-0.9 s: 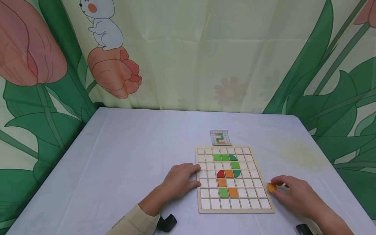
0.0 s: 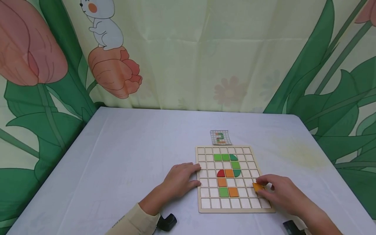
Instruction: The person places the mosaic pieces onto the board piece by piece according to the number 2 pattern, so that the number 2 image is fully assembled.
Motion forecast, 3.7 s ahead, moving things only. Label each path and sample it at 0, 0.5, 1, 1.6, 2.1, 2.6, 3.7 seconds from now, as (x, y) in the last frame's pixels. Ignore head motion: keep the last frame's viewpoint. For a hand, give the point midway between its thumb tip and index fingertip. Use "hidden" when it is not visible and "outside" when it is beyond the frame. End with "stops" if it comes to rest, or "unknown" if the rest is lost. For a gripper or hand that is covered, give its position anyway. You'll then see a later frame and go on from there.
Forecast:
orange square mosaic tile: (258, 187) (251, 189) (246, 190) (245, 190) stops
right hand: (259, 188) (251, 191) (247, 191) (247, 192) (245, 193) stops

